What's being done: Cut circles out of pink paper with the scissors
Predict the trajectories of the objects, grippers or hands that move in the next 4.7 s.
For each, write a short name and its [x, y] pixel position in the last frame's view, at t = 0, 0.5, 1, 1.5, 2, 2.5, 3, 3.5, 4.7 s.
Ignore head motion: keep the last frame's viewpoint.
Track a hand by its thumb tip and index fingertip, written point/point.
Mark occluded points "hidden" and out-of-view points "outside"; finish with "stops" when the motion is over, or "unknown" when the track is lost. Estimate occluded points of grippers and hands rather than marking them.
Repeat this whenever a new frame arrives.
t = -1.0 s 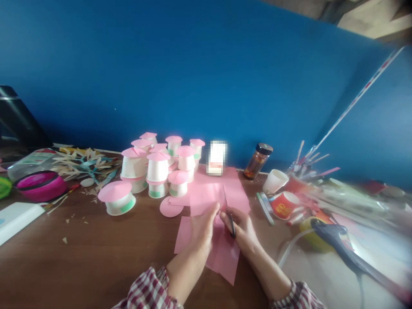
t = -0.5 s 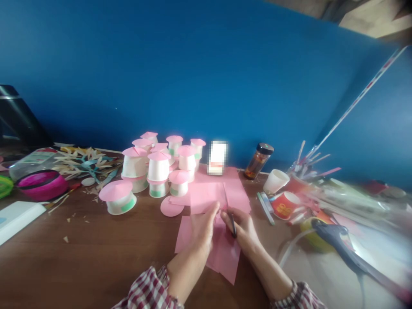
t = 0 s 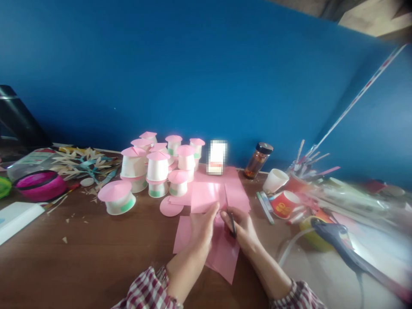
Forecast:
left hand: [220, 202]/[219, 205] [221, 202]/[220, 207] [220, 202]/[219, 205] [219, 199]/[218, 209] [219, 201]/[219, 208] [220, 202]/[219, 210] [219, 201]/[216, 213] [218, 202]/[219, 211] [219, 202]/[220, 209]

